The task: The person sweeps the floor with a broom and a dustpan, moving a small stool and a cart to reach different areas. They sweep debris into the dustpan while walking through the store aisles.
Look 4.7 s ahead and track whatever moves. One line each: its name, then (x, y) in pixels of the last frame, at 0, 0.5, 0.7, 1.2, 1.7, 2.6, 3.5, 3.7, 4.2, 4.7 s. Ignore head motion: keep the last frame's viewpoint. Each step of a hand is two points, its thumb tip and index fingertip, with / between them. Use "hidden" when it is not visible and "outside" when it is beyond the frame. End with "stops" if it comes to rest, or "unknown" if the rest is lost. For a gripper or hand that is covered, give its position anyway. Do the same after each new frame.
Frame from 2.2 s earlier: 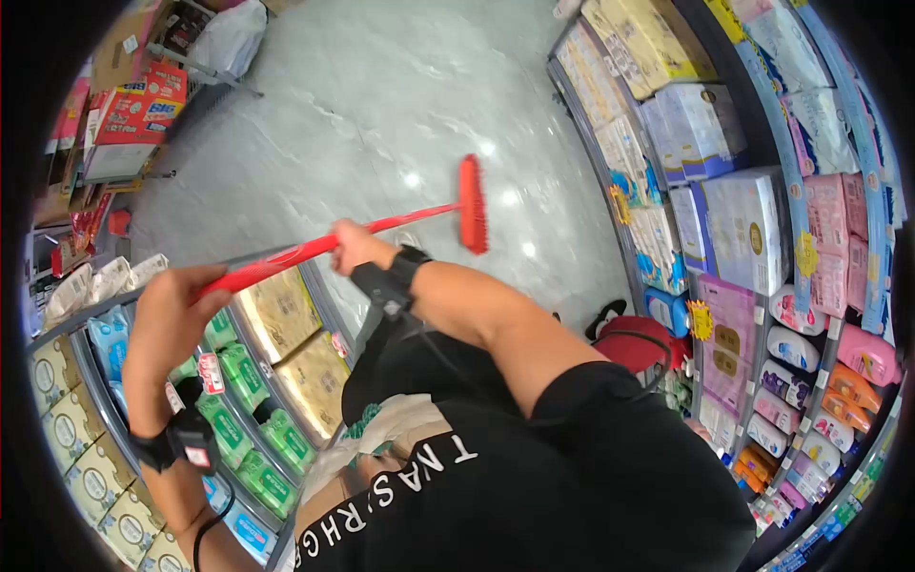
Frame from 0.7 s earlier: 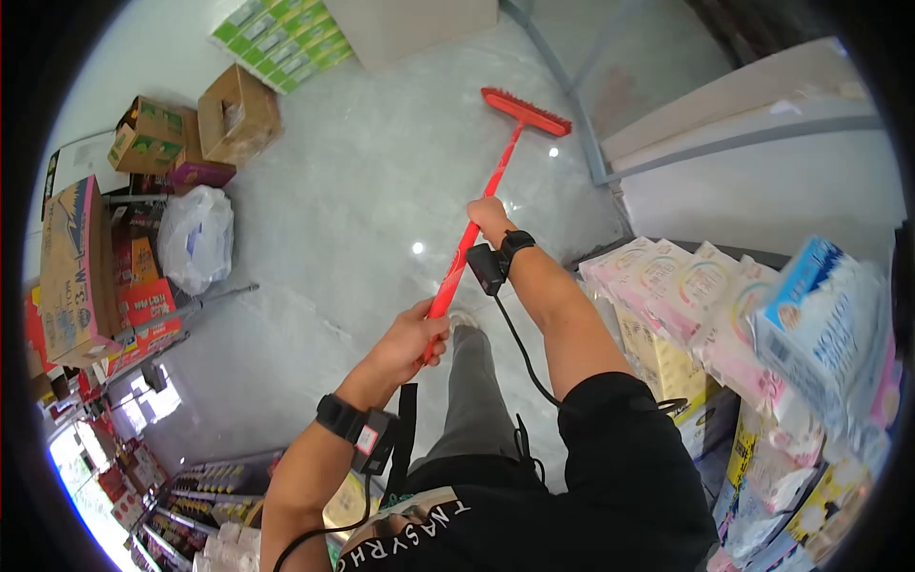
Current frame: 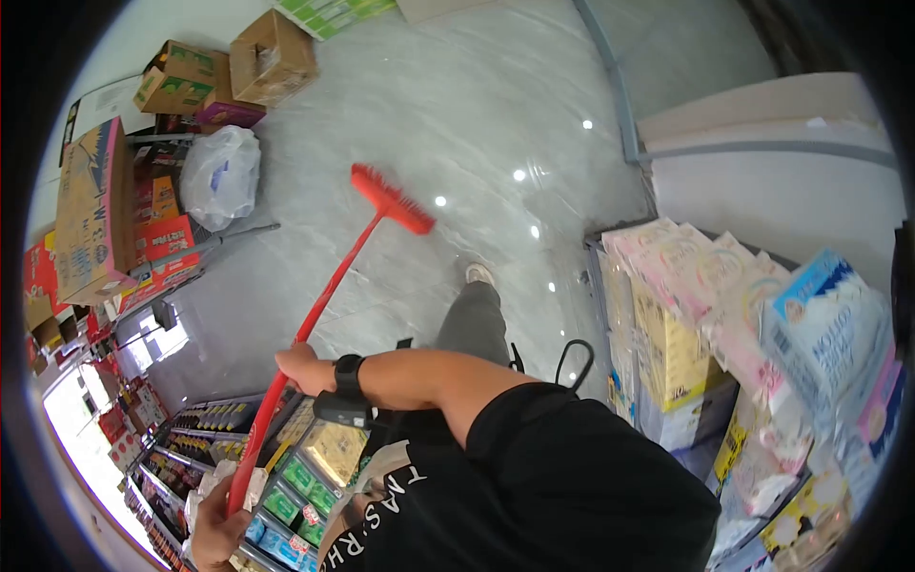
red broom: (340, 275) (428, 303) (312, 370) (209, 424) (201, 254) (224, 338) (202, 423) (216, 415) (244, 374) (313, 439)
left hand: (249, 519)/(240, 478) (331, 412)/(337, 396) (256, 453)/(258, 439) (194, 504)/(193, 492) (196, 361)/(200, 350) (200, 460)/(209, 454) (198, 493)/(196, 488) (200, 469)/(193, 459) (328, 498)/(326, 498) (381, 496)/(381, 493)
right hand: (283, 353)/(284, 360) (425, 307)/(430, 300) (324, 374)/(322, 368) (213, 426)/(216, 427) (221, 275)/(228, 279) (241, 383)/(249, 391) (218, 420)/(220, 421) (239, 391)/(239, 393) (227, 369)/(238, 369) (308, 469)/(306, 431)

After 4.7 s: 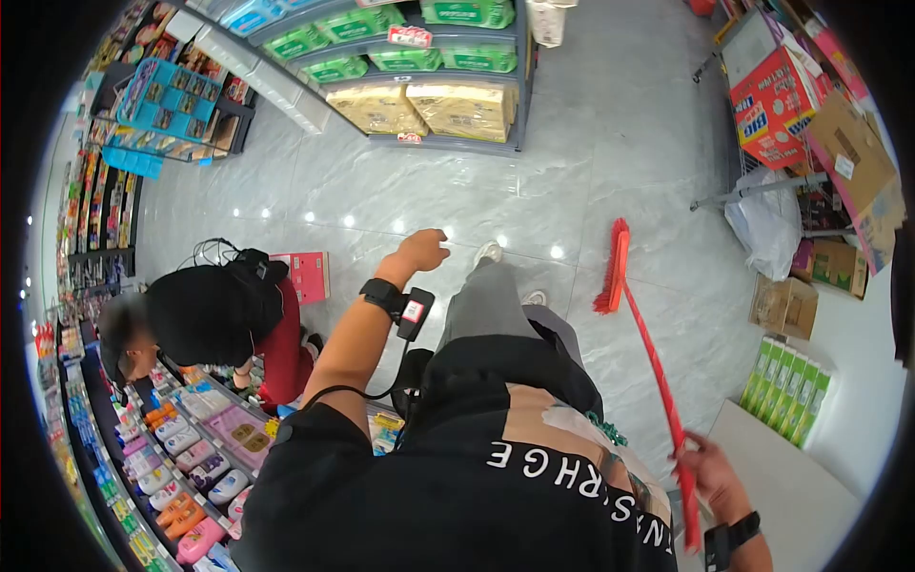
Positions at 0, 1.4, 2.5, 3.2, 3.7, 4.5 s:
red broom: (646, 343) (343, 172) (511, 215) (533, 198) (686, 138) (673, 182)
left hand: (447, 253)/(442, 240) (300, 363)/(301, 361) (327, 303)/(330, 299) (351, 314)/(353, 313) (469, 366)/(462, 361) (575, 434)/(570, 431)
right hand: (680, 454)/(684, 434) (372, 166)/(380, 167) (560, 232)/(572, 234) (575, 199)/(584, 201) (733, 132)/(740, 130) (700, 163)/(703, 158)

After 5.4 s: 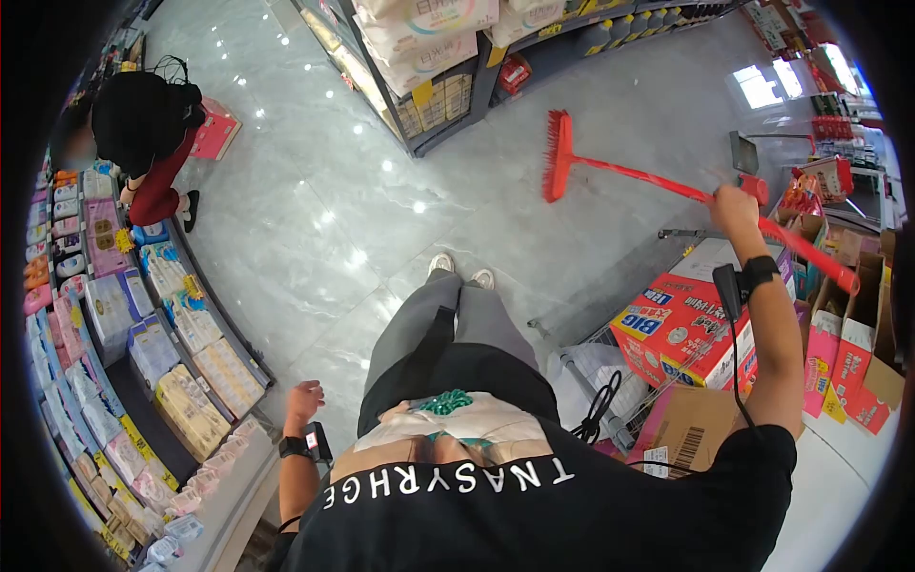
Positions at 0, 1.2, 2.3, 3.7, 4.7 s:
red broom: (666, 183) (658, 131) (736, 133) (592, 308) (734, 137)
left hand: (318, 389)/(319, 385) (395, 262)/(391, 265) (629, 74)/(617, 72) (735, 361)/(725, 325) (809, 97)/(795, 84)
right hand: (710, 201)/(718, 198) (703, 147)/(707, 152) (760, 151)/(761, 155) (567, 262)/(561, 261) (693, 129)/(694, 130)

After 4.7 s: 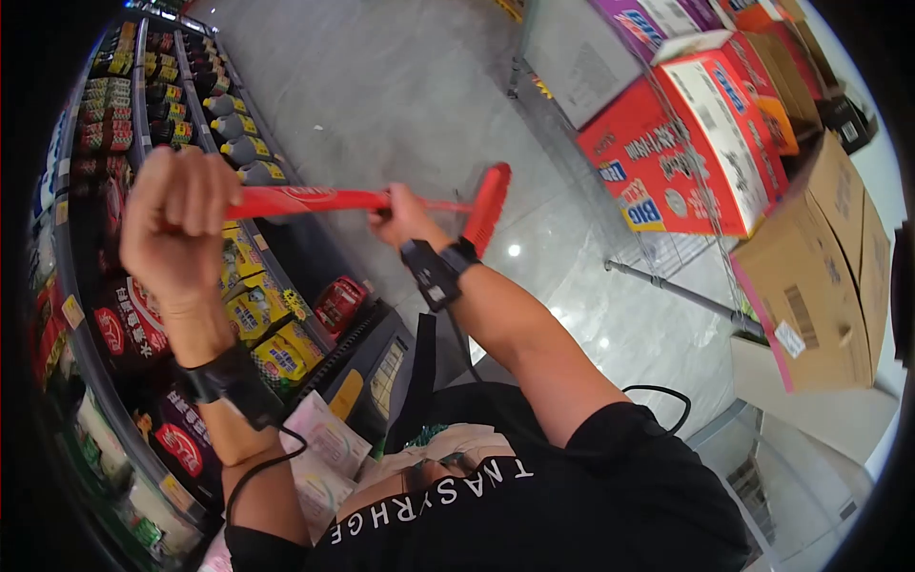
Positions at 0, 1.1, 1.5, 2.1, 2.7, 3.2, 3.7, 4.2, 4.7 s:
red broom: (389, 202) (364, 82) outside (256, 12) (150, 53) (140, 67) (301, 150) (289, 172) (266, 66)
left hand: (158, 154)/(165, 222) (198, 27)/(189, 51) unknown
right hand: (382, 189)/(384, 191) (380, 128)/(386, 128) (280, 26)/(280, 27) (264, 70)/(265, 68) (232, 113)/(225, 115) (217, 80)/(214, 93) (273, 104)/(267, 100) (259, 137)/(266, 139) (231, 6)/(232, 10)

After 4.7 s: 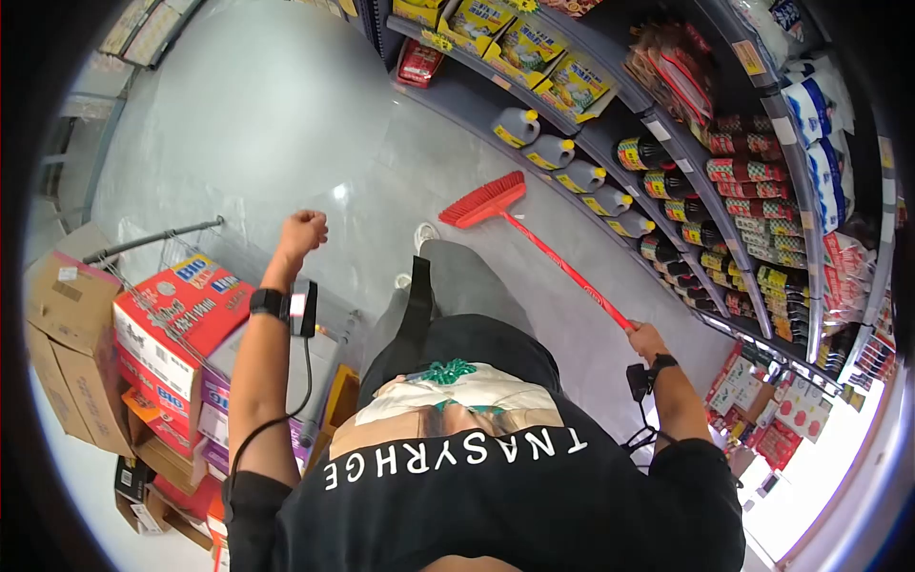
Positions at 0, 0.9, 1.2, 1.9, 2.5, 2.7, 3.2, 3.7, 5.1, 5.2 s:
red broom: (555, 257) (493, 222) (530, 264) (636, 328) (602, 276) (623, 300) (655, 363) (635, 321) (614, 372) (613, 364)
metal dustpan with red grip: (539, 396) (539, 396) (539, 396) (539, 396) (539, 396) (538, 396) (537, 398) (536, 381) (497, 329) (494, 329)
left hand: (324, 216)/(324, 220) (545, 422)/(545, 419) (586, 446)/(585, 443) (583, 473)/(576, 480) (594, 473)/(588, 481) (593, 472)/(587, 476) (581, 461)/(586, 458) (582, 459)/(587, 457) (555, 415)/(544, 417) (549, 416)/(539, 418)
right hand: (627, 330)/(627, 325) (564, 214)/(555, 208) (577, 263)/(567, 258) (697, 325)/(689, 315) (635, 283)/(627, 279) (658, 309)/(649, 303) (691, 369)/(685, 362) (669, 338)/(664, 328) (649, 416)/(647, 405) (648, 412)/(647, 400)

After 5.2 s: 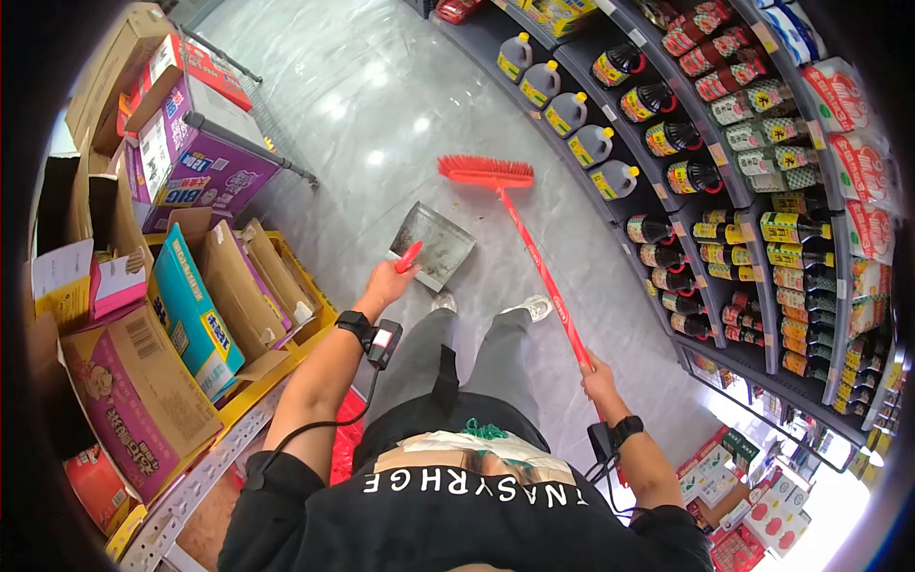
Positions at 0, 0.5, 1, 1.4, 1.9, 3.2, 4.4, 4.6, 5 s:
red broom: (539, 260) (508, 191) (454, 136) (460, 112) (547, 197) (585, 224) (555, 242) (528, 236) (490, 184)
metal dustpan with red grip: (433, 246) (410, 250) (380, 210) (361, 167) (359, 127) (396, 111) (463, 115) (474, 127) (489, 140)
left hand: (416, 267)/(405, 274) (366, 272)/(359, 284) (305, 221)/(306, 244) (277, 118)/(276, 138) (303, 54)/(294, 72) (326, 21)/(315, 37) (450, 12)/(440, 13) (479, 21)/(473, 21) (504, 43)/(501, 42)
right hand: (582, 365)/(585, 350) (557, 269)/(559, 257) (519, 205)/(522, 195) (525, 163)/(525, 156) (596, 303)/(593, 307) (617, 231)/(639, 234) (539, 297)/(536, 315) (471, 276)/(457, 296) (409, 180)/(398, 183)

